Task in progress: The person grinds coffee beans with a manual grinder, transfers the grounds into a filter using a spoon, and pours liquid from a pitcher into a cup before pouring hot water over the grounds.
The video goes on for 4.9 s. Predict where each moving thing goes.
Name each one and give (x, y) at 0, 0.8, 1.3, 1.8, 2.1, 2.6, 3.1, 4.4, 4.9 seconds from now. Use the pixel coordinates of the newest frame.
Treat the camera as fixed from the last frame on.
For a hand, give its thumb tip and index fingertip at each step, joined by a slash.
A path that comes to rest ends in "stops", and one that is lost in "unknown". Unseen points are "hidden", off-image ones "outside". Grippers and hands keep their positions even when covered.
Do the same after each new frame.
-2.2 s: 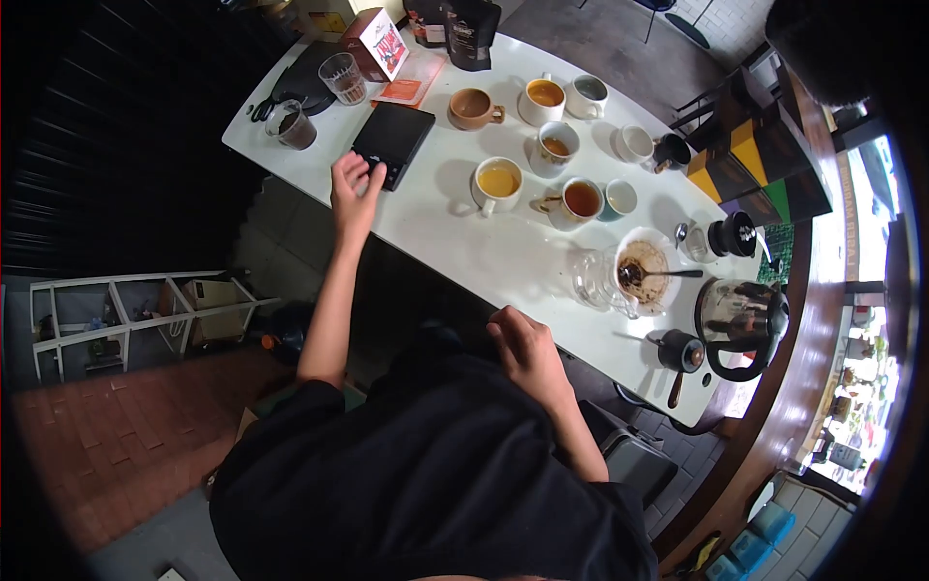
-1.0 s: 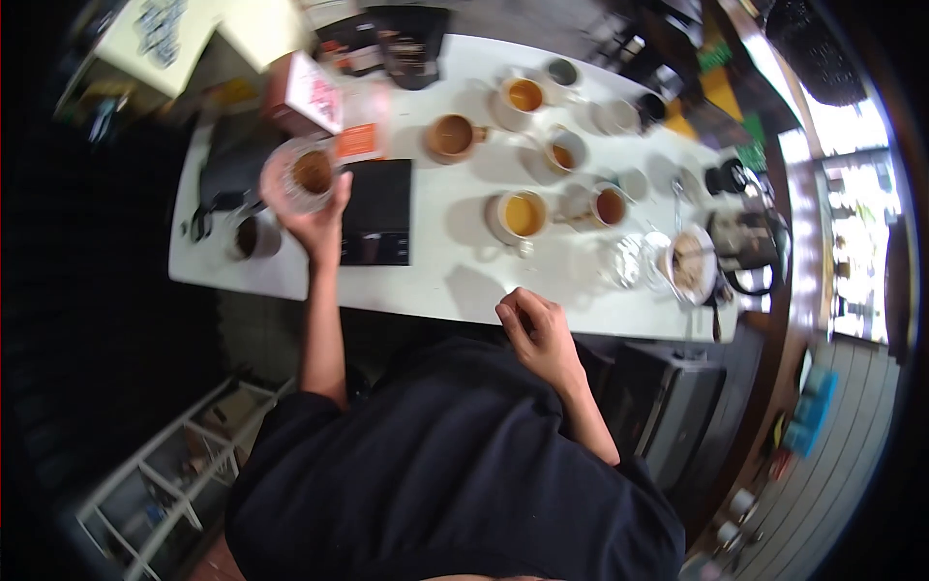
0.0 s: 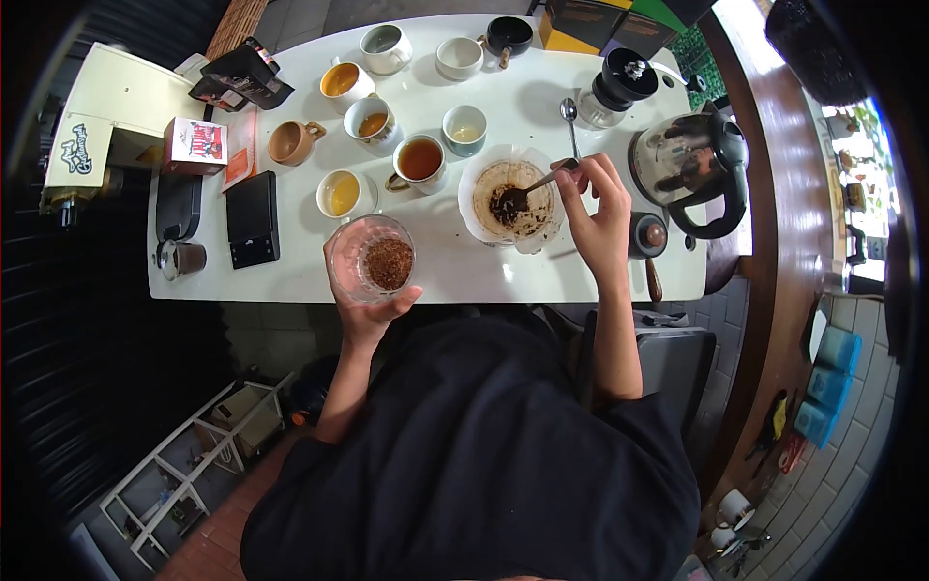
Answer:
clear ribbed glass of coffee grounds: (374, 260) (407, 246) (408, 256) (404, 257) (396, 257) (354, 268) (341, 256) (420, 247) (447, 247)
metal spoon with broad handle: (537, 184) (545, 207) (544, 200) stops
slim metal spoon: (570, 123) (570, 123) (570, 123) (570, 123) (570, 123) (554, 122) hidden (423, 237) (449, 244)
left hand: (420, 291)/(355, 220) (449, 275)/(380, 210) (449, 283)/(383, 217) (447, 282)/(376, 219) (439, 284)/(372, 220) (406, 289)/(343, 234) (399, 276)/(332, 219) (475, 262)/(394, 188) (493, 262)/(420, 188)
right hand: (560, 175)/(562, 169) (569, 216)/(580, 214) (565, 198)/(576, 205) (601, 181)/(602, 186) (603, 123)/(601, 122) (571, 138)/(573, 136) (608, 75)/(607, 73) (487, 263)/(471, 245) (499, 256)/(487, 238)

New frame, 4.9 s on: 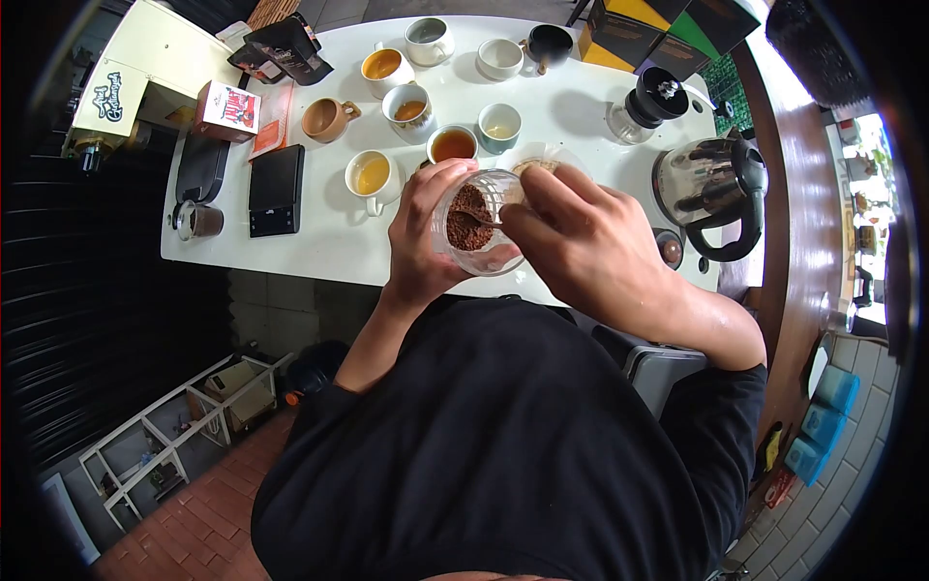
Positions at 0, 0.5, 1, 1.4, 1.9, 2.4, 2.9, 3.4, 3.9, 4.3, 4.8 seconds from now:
clear ribbed glass of coffee grounds: (483, 222) (472, 228) (475, 242) (500, 232) (496, 216) (507, 204) (495, 198) (442, 184) (466, 202) (496, 222) (499, 218)
slim metal spoon: (485, 221) (500, 226) (517, 232) (532, 238) (566, 221) (567, 207) (564, 184) (608, 174) (604, 191) (517, 217) (555, 212)
left hand: (520, 250)/(461, 166) (525, 250)/(479, 173) (527, 263)/(478, 183) (535, 266)/(483, 179) (534, 250)/(475, 159) (543, 241)/(486, 149) (528, 233)/(476, 149) (487, 218)/(420, 146) (501, 237)/(441, 158) (524, 248)/(476, 171) (528, 247)/(481, 170)
right hand: (528, 241)/(519, 222) (512, 256)/(491, 238) (516, 251)/(487, 233) (551, 241)/(547, 222) (577, 214)/(592, 171) (554, 218)/(550, 198) (585, 171)/(564, 182) (647, 189)/(623, 186) (620, 244)/(619, 224) (535, 251)/(532, 228) (583, 204)/(568, 206)

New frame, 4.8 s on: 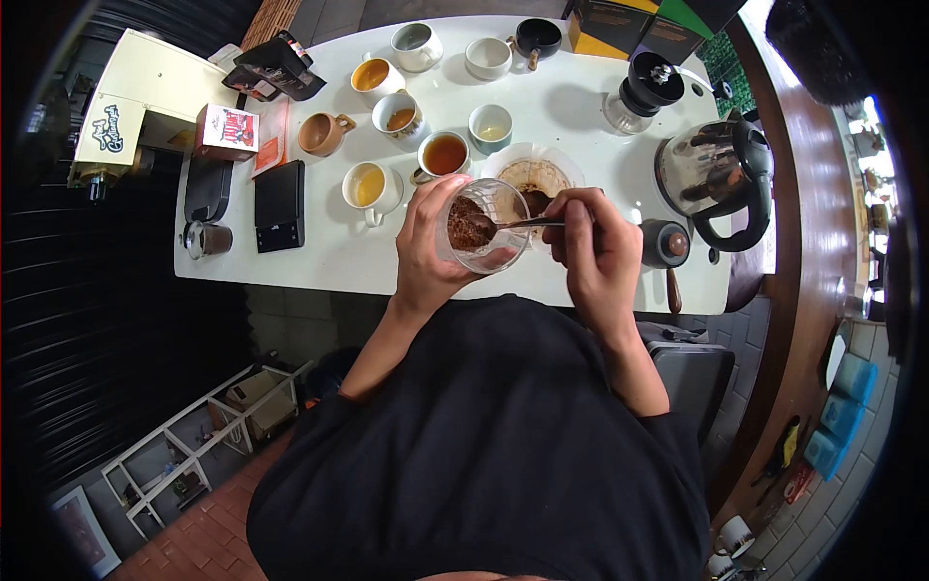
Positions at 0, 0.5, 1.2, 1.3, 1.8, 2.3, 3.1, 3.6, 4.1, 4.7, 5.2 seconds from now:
clear ribbed glass of coffee grounds: (483, 225) (466, 219) (455, 242) (441, 245) (351, 245) (204, 191) (216, 176) (217, 177) (224, 178) stops
slim metal spoon: (517, 224) (580, 193) (447, 246) (429, 247) (349, 252) (207, 190) (217, 176) (218, 178) hidden hidden hidden
left hand: (517, 253)/(460, 178) (502, 249)/(446, 177) (491, 273)/(430, 199) (479, 278)/(418, 206) (389, 280)/(336, 212) (221, 184)/(192, 183) (228, 168)/(204, 175) (231, 170)/(207, 176) (227, 193)/(196, 201) (377, 260)/(346, 221) (499, 274)/(462, 225)
right hand: (567, 206)/(552, 209) (636, 214)/(626, 206) (486, 276)/(468, 254) (468, 281)/(444, 260) (362, 295)/(339, 262) (303, 260)/(307, 260) (259, 270)/(260, 267) (259, 272)/(260, 269) (279, 272)/(281, 269) (411, 344)/(427, 351) (651, 368)/(646, 370)

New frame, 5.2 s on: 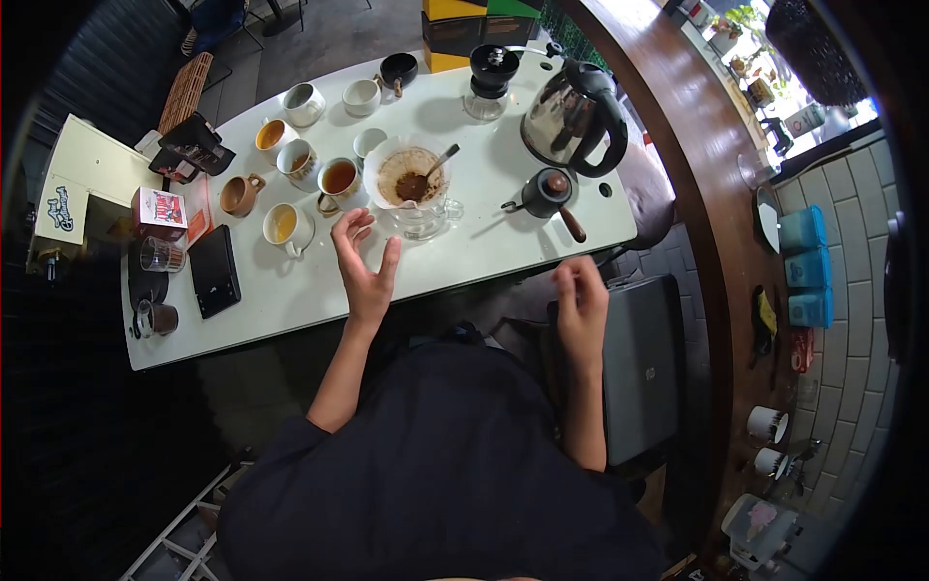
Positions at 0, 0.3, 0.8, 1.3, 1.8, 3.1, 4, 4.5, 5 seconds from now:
small black gooseneck kettle with wooden handle: (547, 192) (547, 192) (545, 189) (537, 193) (530, 189) (526, 113) (548, 120) (558, 125) (556, 120)
left hand: (397, 238)/(357, 209) (388, 234)/(349, 209) (355, 241)/(330, 222) (401, 220)/(370, 167) (418, 227)/(397, 170) (420, 227)/(407, 175) unknown
right hand: (561, 267)/(560, 274) (583, 207)/(582, 219) (551, 206)/(553, 221) (543, 209)/(540, 230) (536, 206)/(529, 226) (523, 151)/(520, 176) (548, 159)/(545, 188) (560, 166)/(556, 197) (558, 163)/(551, 191)

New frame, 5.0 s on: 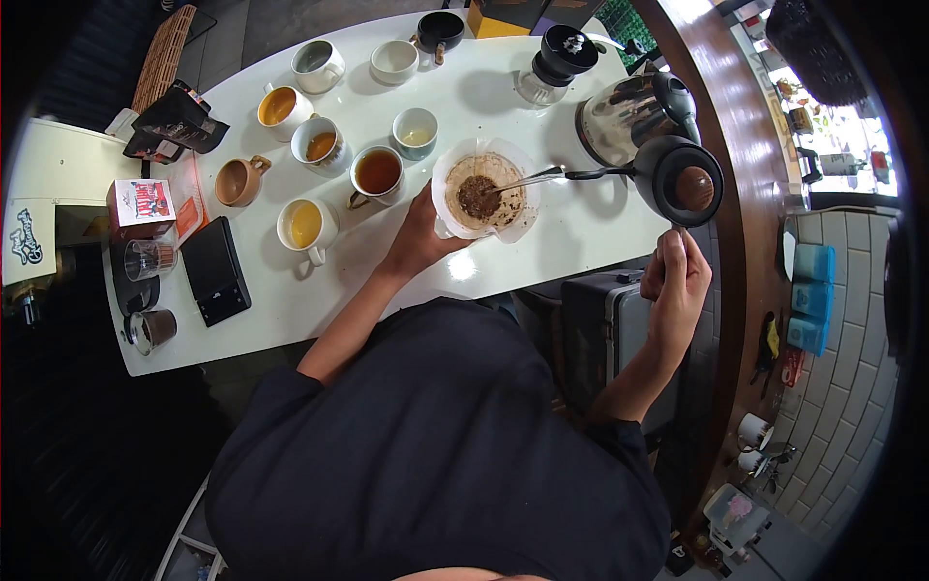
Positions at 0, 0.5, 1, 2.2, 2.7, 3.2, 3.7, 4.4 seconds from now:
small black gooseneck kettle with wooden handle: (678, 179) (673, 166) (667, 150) (679, 190) (681, 194) (678, 200) (668, 203) (653, 166)
right hand: (672, 230)/(657, 256) (669, 216)/(654, 240) (665, 200)/(651, 224) (677, 237)/(664, 259) (679, 242)/(665, 262) (676, 248)/(662, 270) (667, 250)/(655, 278) (648, 213)/(638, 235)

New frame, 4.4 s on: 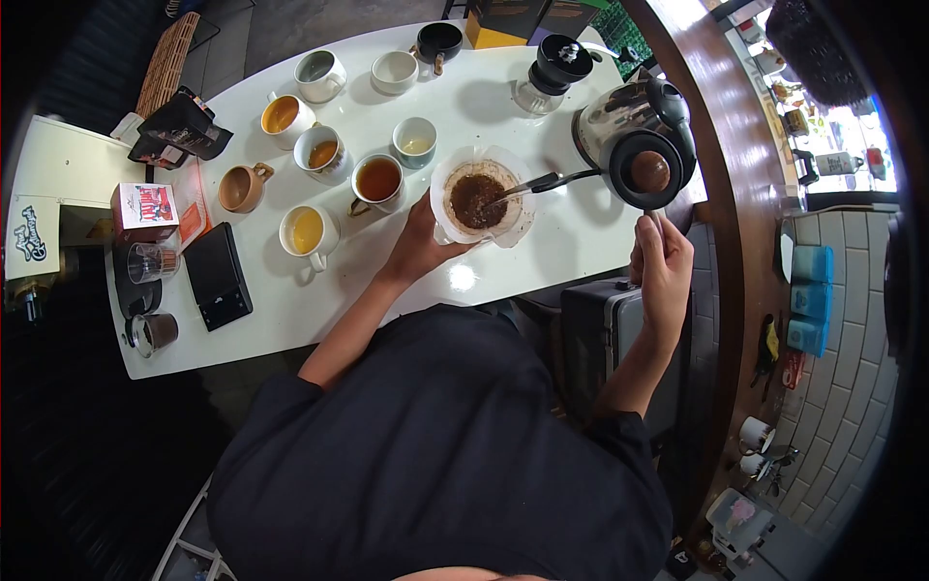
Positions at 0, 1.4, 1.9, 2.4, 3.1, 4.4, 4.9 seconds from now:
small black gooseneck kettle with wooden handle: (646, 170) (635, 153) (629, 164) (629, 159) (627, 158) (595, 184) (570, 172)
right hand: (641, 216)/(632, 237) (636, 206)/(635, 233) (631, 213)/(629, 243) (631, 209)/(624, 234) (628, 207)/(627, 236) (605, 212)/(606, 236) (578, 197)/(580, 218)

